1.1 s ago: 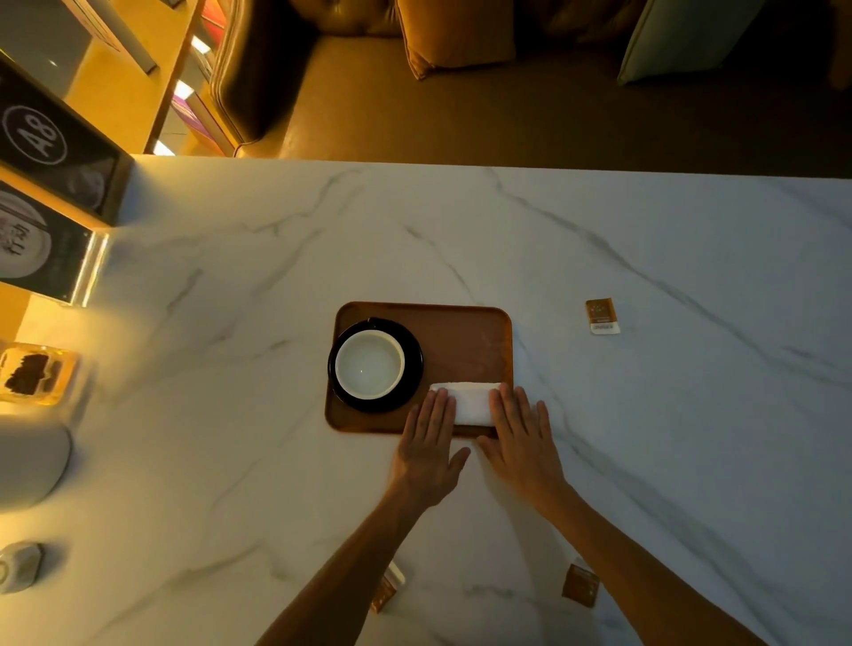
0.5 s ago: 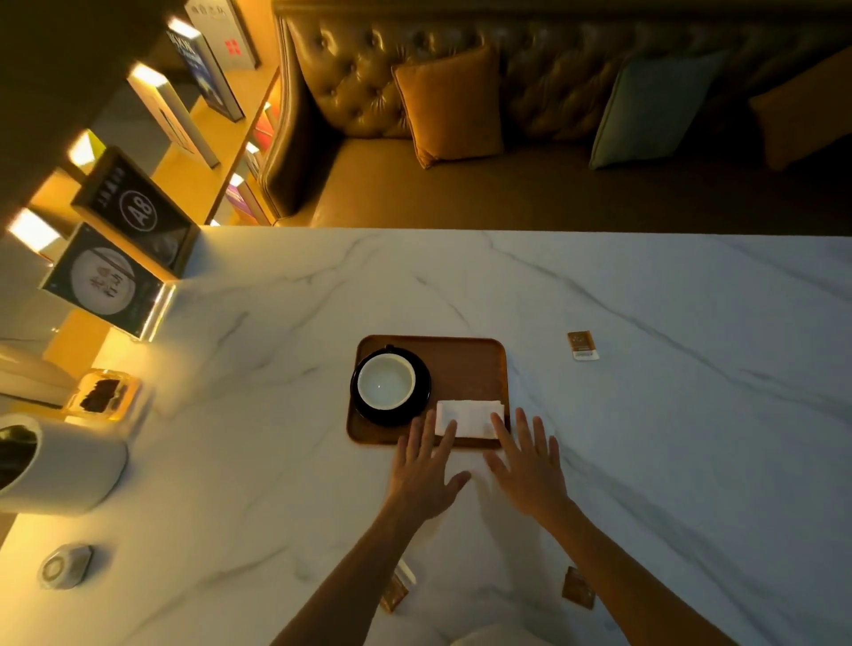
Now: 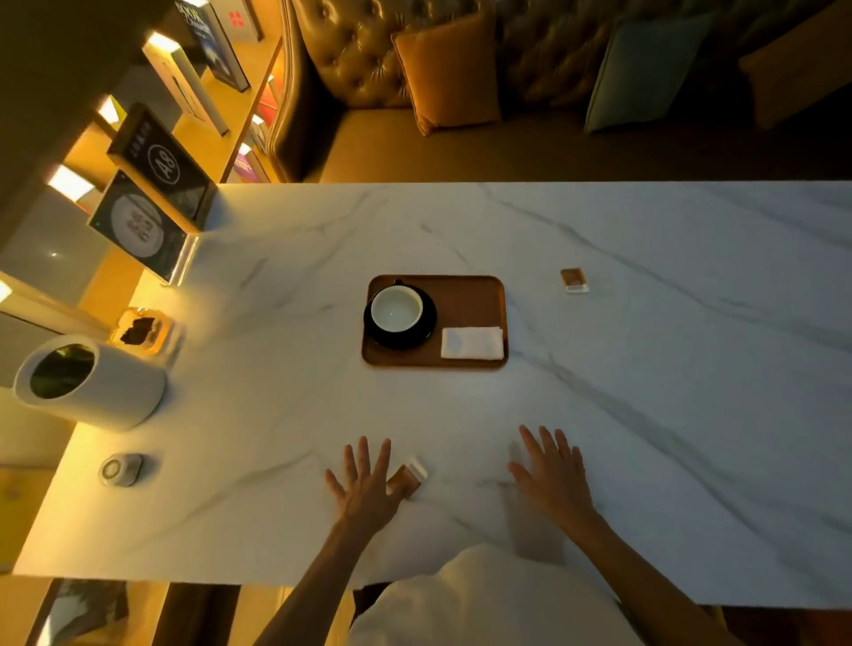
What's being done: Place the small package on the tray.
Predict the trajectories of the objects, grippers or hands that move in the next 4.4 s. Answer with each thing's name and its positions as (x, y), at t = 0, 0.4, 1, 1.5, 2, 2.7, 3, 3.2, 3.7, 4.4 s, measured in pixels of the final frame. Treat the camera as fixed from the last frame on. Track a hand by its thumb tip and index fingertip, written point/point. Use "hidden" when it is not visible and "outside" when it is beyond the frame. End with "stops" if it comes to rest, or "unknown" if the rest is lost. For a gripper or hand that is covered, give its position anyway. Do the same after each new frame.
small brown and white packet: (407, 478) (407, 478) (403, 484) (458, 468) (507, 460) (502, 452) hidden hidden hidden hidden
small brown and white packet: (570, 474) (570, 474) (570, 474) (570, 474) (572, 474) (553, 444) (532, 429) (534, 430) (532, 378) (532, 325)
left hand: (407, 477)/(383, 440) (384, 472)/(380, 464) (399, 485)/(397, 487) (456, 464)/(460, 462) (505, 458)/(500, 457) (503, 451)/(501, 444) (528, 418)/(537, 428) (553, 430)/(547, 427) (543, 372)/(540, 368) (536, 314)/(530, 314)
right hand: (514, 462)/(526, 428) (448, 480)/(449, 487) (412, 485)/(417, 485) (470, 468)/(468, 469) (593, 475)/(592, 485) (571, 453)/(574, 452) (554, 434)/(558, 433) (550, 434)/(557, 434) (579, 364)/(582, 367) (574, 267)/(559, 264)

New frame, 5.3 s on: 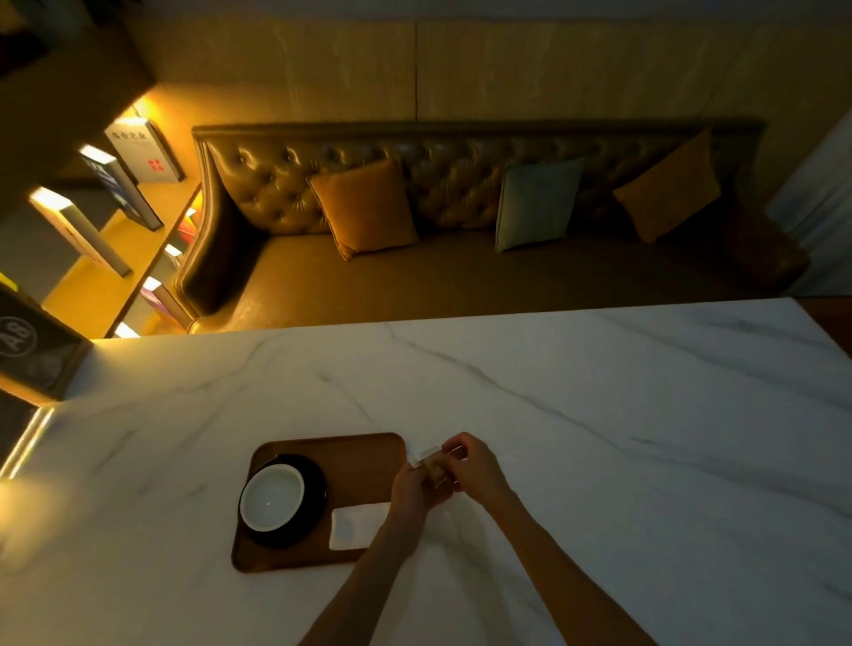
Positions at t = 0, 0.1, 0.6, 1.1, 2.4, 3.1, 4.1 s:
small brown and white packet: (433, 464) (426, 469) (364, 488) (321, 603) (302, 531) (362, 457) (366, 468)
left hand: (424, 470)/(436, 461) (415, 461)/(429, 465) (368, 489)/(397, 499) (320, 585)/(347, 585) (284, 519)/(298, 523) (347, 461)/(351, 449) (348, 464)/(352, 461)
right hand: (435, 459)/(443, 453) (427, 460)/(435, 456) (369, 478)/(365, 447) (306, 599)/(302, 544) (317, 511)/(306, 488) (375, 460)/(370, 439) (383, 463)/(385, 448)

